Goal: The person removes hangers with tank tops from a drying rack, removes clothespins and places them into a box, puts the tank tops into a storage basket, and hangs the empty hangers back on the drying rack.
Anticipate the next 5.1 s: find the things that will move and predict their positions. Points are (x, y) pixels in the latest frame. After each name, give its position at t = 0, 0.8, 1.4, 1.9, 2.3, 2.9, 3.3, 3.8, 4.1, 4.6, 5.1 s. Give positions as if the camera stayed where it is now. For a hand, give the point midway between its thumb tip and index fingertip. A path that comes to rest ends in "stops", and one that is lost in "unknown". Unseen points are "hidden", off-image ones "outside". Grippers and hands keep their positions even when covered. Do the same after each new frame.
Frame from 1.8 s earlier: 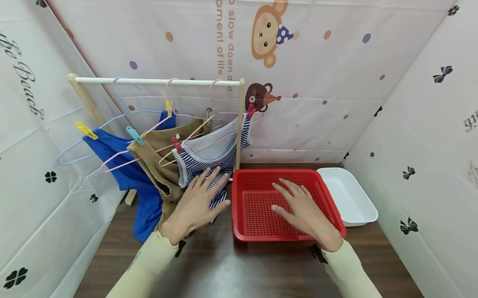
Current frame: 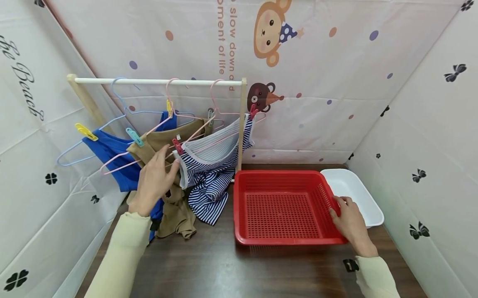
navy and white striped tank top: (214, 166) (214, 166) (214, 164) (211, 163) (208, 164) (205, 170) (203, 174) (203, 176) stops
pink wire hanger: (217, 123) (217, 123) (212, 117) (203, 117) (195, 123) (190, 133) (187, 140) (185, 147) (179, 150) (172, 153) (168, 156)
red clothespin: (253, 111) (253, 111) (249, 104) (240, 99) (234, 103) (229, 117) (225, 122) (226, 126) (223, 124) stops
red clothespin: (178, 147) (178, 147) (172, 147) (161, 153) (153, 160) (148, 172) (144, 179) (141, 187) (137, 191) (133, 195) (130, 201)
left hand: (172, 152) (184, 157) (176, 155) (165, 161) (158, 167) (152, 180) (148, 187) (147, 194) (144, 195) (141, 195) (140, 199)

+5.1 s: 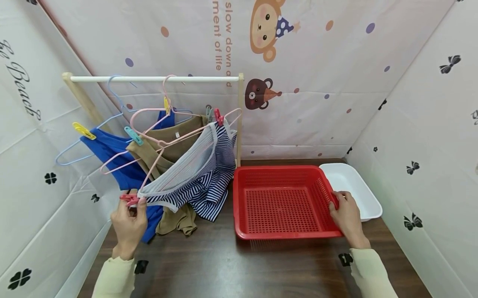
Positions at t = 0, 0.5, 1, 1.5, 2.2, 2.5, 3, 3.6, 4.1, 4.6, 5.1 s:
navy and white striped tank top: (198, 173) (204, 175) (214, 177) (239, 181) (255, 188) (256, 190) stops
pink wire hanger: (166, 153) (187, 149) (217, 149) (249, 151) (285, 160) (292, 173) (292, 179) stops
red clothespin: (219, 118) (239, 121) (268, 127) (301, 135) (326, 150) (328, 169) (326, 177) stops
red clothespin: (129, 199) (144, 195) (168, 186) (196, 182) (232, 183) (242, 189) (245, 193) stops
left hand: (139, 196) (153, 196) (176, 189) (204, 186) (237, 191) (245, 196) (248, 199) stops
right hand: (336, 199) (337, 199) (336, 200) (336, 200) (336, 199) (337, 200) (336, 199) (336, 199) (337, 179) (329, 177) (330, 178)

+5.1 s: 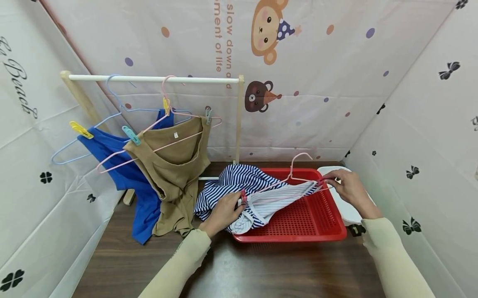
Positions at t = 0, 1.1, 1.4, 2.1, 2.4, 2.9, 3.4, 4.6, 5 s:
red clothespin: (324, 182) (346, 195) (345, 201) hidden hidden hidden hidden hidden hidden
red clothespin: (243, 197) (243, 197) (243, 197) (243, 197) (243, 197) (243, 197) (244, 197) (251, 188) (284, 178)
right hand: (328, 181) (347, 199) (347, 205) (343, 182) (322, 179) (262, 191) (247, 195) (252, 189) (285, 180)

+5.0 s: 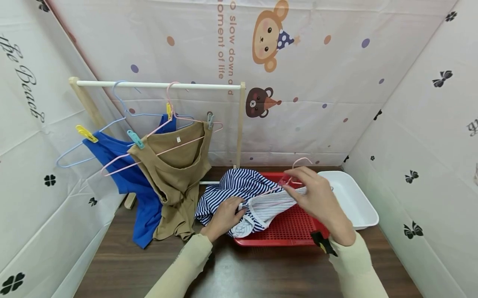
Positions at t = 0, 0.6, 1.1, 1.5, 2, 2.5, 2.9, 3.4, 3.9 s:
red clothespin: (285, 180) (339, 178) (350, 200) (348, 206) (343, 215) stops
right hand: (285, 183) (342, 180) (352, 201) (351, 207) (349, 195) (332, 186) (320, 188) (319, 189) (323, 189)

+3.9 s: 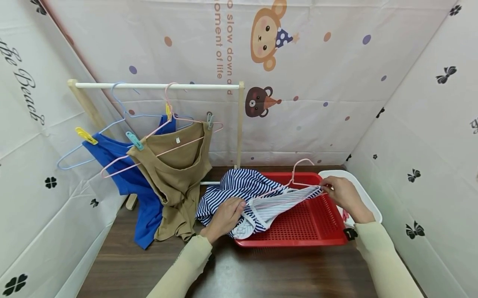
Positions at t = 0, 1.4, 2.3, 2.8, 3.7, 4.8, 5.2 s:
left hand: (246, 207) (243, 210) (242, 211) (241, 212) (243, 212) (261, 201) (238, 201)
right hand: (325, 188) (335, 187) (340, 186) (338, 192) (333, 193) (336, 196) (337, 196)

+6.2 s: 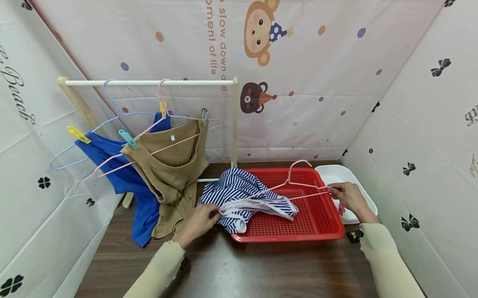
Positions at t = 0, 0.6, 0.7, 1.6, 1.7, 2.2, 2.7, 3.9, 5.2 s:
pink wire hanger: (286, 190) (286, 190) (285, 189) (276, 184) (273, 183) (251, 174) (230, 169) (175, 154) (181, 139)
left hand: (221, 216) (234, 204) (238, 203) (232, 202) (228, 201) (208, 198) (187, 198) (158, 199) (155, 183)
right hand: (332, 190) (331, 190) (331, 190) (330, 198) stops

